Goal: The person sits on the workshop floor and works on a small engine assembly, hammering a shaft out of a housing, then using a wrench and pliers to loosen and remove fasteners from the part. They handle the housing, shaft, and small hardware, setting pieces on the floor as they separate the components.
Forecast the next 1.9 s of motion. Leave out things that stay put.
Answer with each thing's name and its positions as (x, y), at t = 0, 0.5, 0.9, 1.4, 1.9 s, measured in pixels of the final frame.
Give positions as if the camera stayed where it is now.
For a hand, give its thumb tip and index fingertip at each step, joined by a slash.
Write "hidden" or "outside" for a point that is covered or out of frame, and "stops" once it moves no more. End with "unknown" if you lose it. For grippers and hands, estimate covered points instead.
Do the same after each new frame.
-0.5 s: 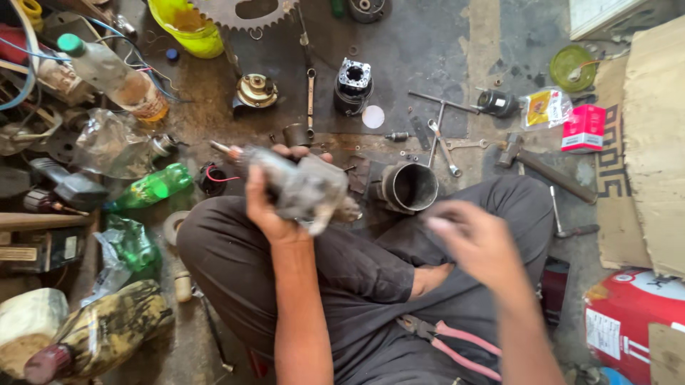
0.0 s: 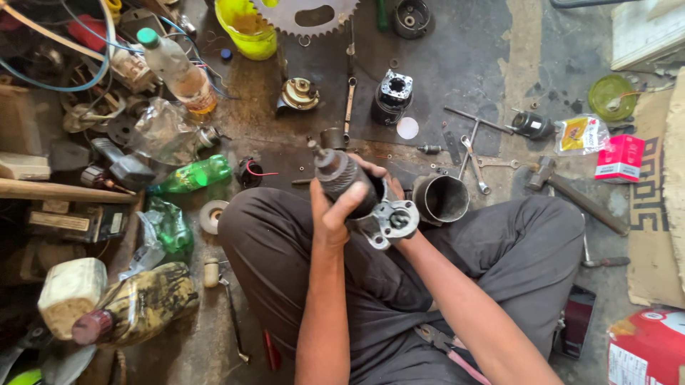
starter motor armature with metal housing: (362, 199) (404, 208) (418, 216) (422, 223) (431, 229)
thin metal rod tool: hidden (476, 236) (470, 252) (474, 257) (467, 257)
left hand: (358, 190)/(363, 166) (416, 202)/(408, 184) (433, 214)/(425, 197) (438, 221)/(427, 196) (449, 227)/(431, 199)
right hand: (344, 206)/(362, 162) (491, 253)/(485, 233) (474, 264)/(471, 249) (468, 262)/(462, 247) (459, 253)/(478, 265)

